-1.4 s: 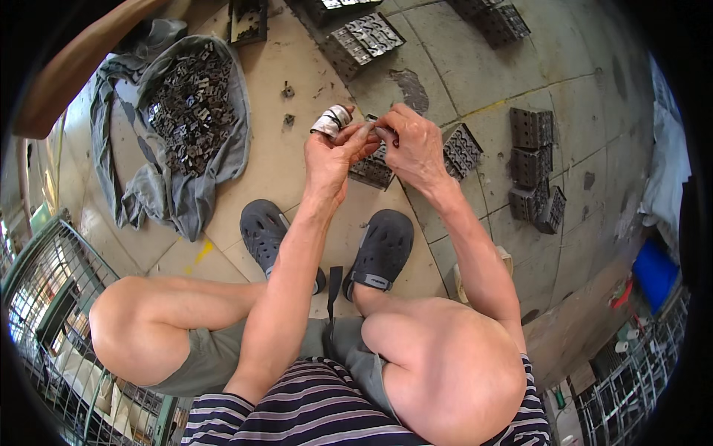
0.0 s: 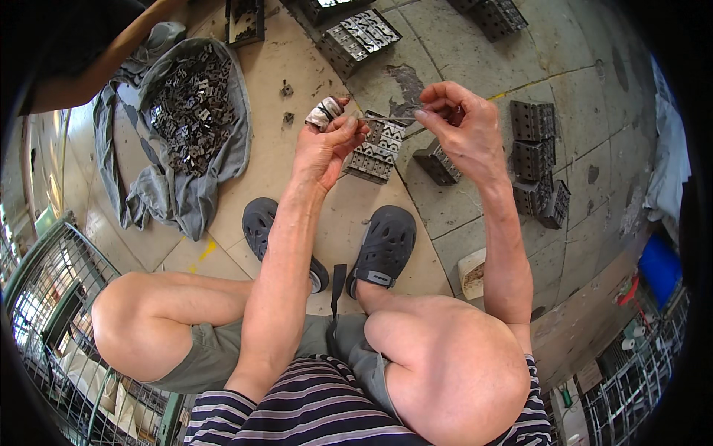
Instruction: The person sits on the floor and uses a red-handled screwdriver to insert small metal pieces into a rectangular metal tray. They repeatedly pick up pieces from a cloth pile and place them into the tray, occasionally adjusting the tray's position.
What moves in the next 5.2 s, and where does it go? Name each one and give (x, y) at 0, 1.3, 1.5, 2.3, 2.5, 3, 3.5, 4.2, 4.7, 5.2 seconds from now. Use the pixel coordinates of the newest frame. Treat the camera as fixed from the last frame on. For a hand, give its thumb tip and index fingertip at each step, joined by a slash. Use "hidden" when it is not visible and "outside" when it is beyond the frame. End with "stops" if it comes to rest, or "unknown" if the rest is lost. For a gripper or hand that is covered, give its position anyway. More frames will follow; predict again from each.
red T-handle screwdriver: (437, 120) (426, 116) (422, 114) (419, 114) (424, 116) (412, 132) (406, 132) (408, 111) (413, 111) (371, 93)
left hand: (351, 117)/(345, 100) (385, 138)/(380, 114) (370, 142)/(352, 125) (382, 147)/(358, 126) (386, 154)/(357, 126) (394, 169)/(360, 132) (394, 184)/(348, 129) (381, 163)/(355, 133) (371, 156)/(352, 137) (386, 166)/(356, 139)
right hand: (420, 111)/(423, 98) (407, 126)/(406, 123) (404, 127)/(405, 127) (404, 128)/(408, 121) (418, 125)/(423, 106) (423, 131)/(426, 129) (416, 122)/(422, 121) (403, 115)/(396, 102) (404, 118)/(408, 103) (382, 113)/(382, 97)

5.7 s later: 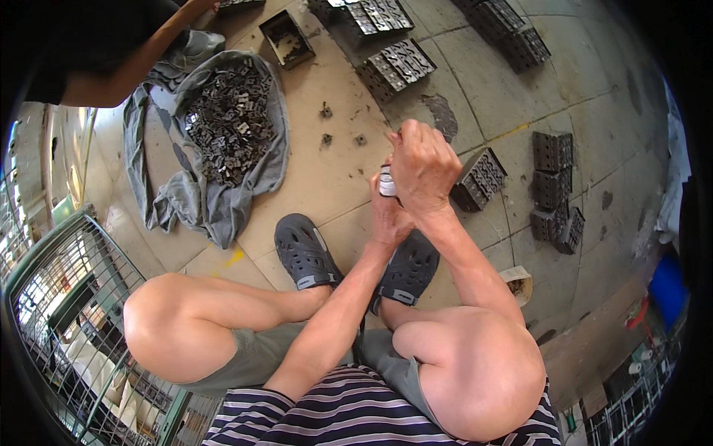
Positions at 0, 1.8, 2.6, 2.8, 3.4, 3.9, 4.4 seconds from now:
red T-handle screwdriver: hidden (424, 145) (392, 215) (423, 172) (443, 132) (437, 135) (437, 133)
left hand: (427, 205)/(408, 169) (402, 155)/(398, 137) (393, 167)/(395, 141) (401, 161)/(405, 135) (402, 157)/(407, 133) (407, 158)/(402, 128) (416, 166)/(396, 136)
right hand: (393, 132)/(407, 142) (406, 152)/(407, 145) (405, 196)/(394, 188) (420, 168)/(414, 160) (426, 142)/(425, 137) (419, 143)/(423, 140) (413, 144)/(417, 142)

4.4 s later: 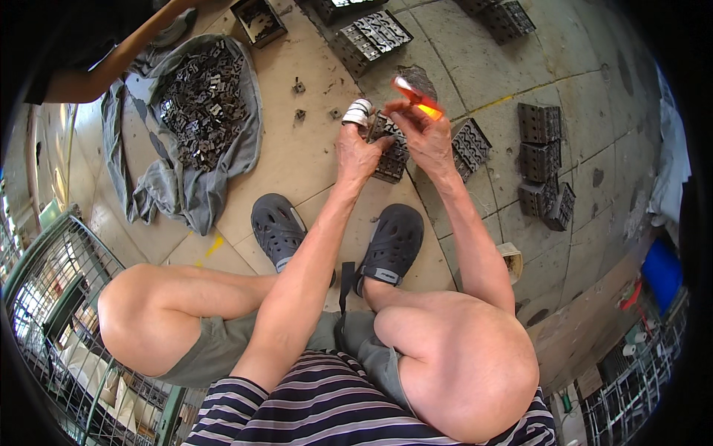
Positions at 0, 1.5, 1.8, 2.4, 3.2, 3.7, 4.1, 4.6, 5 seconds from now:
red T-handle screwdriver: (414, 103) (400, 114) (402, 116) (450, 116) (421, 114) (430, 114) (440, 154) (411, 176) (401, 171)
small metal clamp piece: (300, 114) (300, 114) (300, 114) (300, 114) (300, 114) (299, 115) (301, 114) (341, 111) (353, 114)
left hand: (395, 139)/(373, 109) (406, 161)/(367, 127) (406, 161)/(369, 130) (398, 122)/(370, 122) (384, 119)/(370, 120) (304, 123)/(293, 120) (309, 116)/(300, 113) (330, 116)/(328, 103) (342, 121)/(348, 105)
right hand: (389, 115)/(394, 113) (409, 114)/(413, 111) (411, 115)/(417, 111) (451, 121)/(454, 119) (425, 116)/(428, 111) (402, 99)/(405, 99) (412, 88)/(415, 93) (391, 115)/(388, 111) (372, 120)/(365, 105)

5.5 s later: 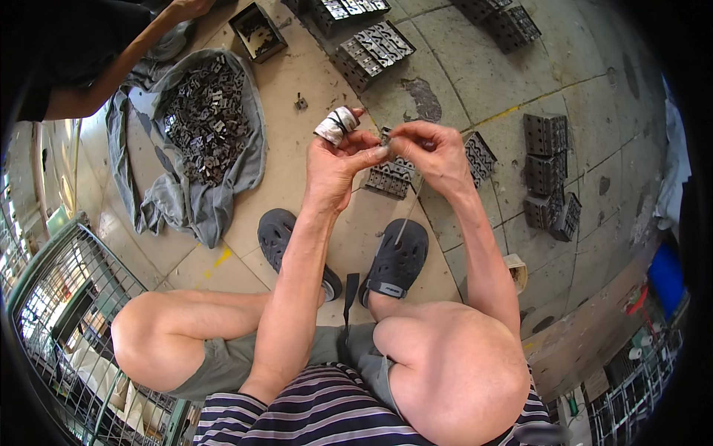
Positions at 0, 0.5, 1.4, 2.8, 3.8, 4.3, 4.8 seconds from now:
red T-handle screwdriver: (417, 194) (412, 181) (433, 189) (404, 192) (436, 164) (442, 139) (388, 144)
small metal clamp piece: (384, 137) (397, 149) (403, 157) (386, 162) stops
left hand: (380, 151)/(363, 113) (392, 156)/(369, 111) (395, 164)/(379, 114) (379, 160)/(367, 140) (380, 159)/(366, 128) (383, 165)/(378, 134) (384, 162)/(372, 129)
right hand: (390, 146)/(391, 140) (405, 153)/(406, 147) (414, 162)/(415, 157) (391, 171)/(394, 162) (425, 139)/(431, 141) (434, 140)/(438, 126) (404, 146)/(397, 139)

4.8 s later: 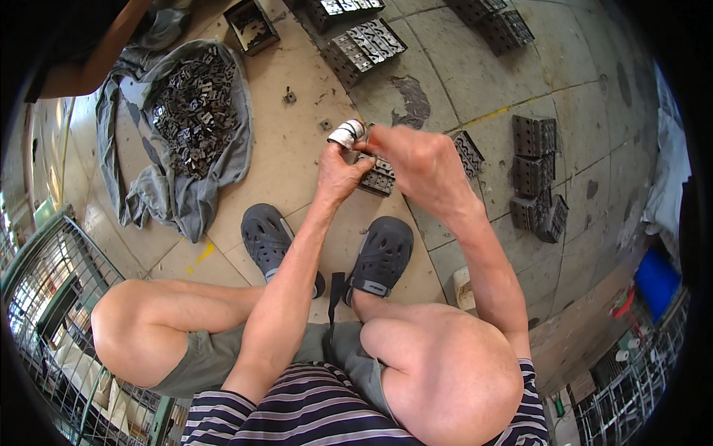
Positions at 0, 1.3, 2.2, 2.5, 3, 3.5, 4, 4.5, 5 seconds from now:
red T-handle screwdriver: (375, 138) (409, 133) (389, 136) (394, 129) (397, 132) (377, 47) (347, 76) (327, 99) (338, 169)
left hand: (371, 159)/(360, 126) (379, 165)/(359, 149) (386, 150)/(359, 150) (390, 151)/(347, 135) (392, 151)/(350, 135) (371, 144)/(355, 145) (226, 139)/(222, 143) (208, 111)/(196, 105) (210, 113)/(209, 101)
right hand: (391, 141)/(385, 133) (395, 146)/(398, 133) (367, 153)/(377, 148) (370, 134)/(381, 128) (386, 148)/(385, 136) (350, 56)/(357, 54) (299, 83)/(300, 80) (304, 96)/(313, 97) (311, 127)/(317, 132)

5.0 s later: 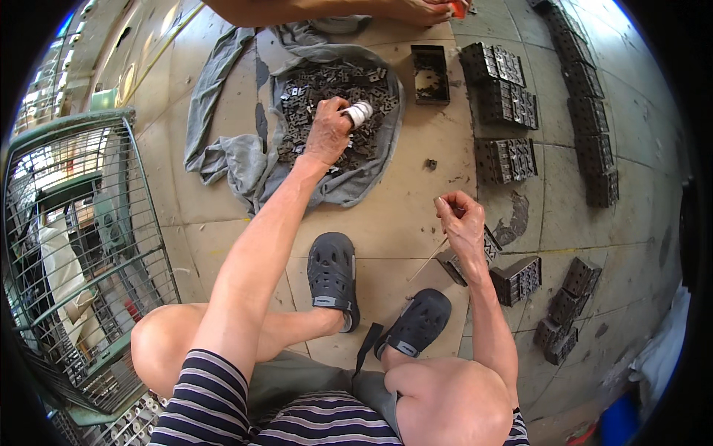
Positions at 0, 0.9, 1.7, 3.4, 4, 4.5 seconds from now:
red T-handle screwdriver: (441, 245) (447, 260) (453, 289) (525, 263) (517, 255) (505, 244)
small flat metal piece: hidden (448, 250) (454, 259) (471, 230) (470, 232) (465, 234)
left hand: (344, 125)/(350, 115) (442, 247)/(441, 219) (449, 259)/(453, 234) (464, 230)/(471, 210) (461, 233)/(470, 214) (459, 238)/(465, 214)
right hand: (438, 199)/(438, 205) (452, 256)/(448, 250) (461, 259)/(458, 253) (517, 267)/(529, 253) (514, 256)/(523, 239) (487, 243)/(489, 235)

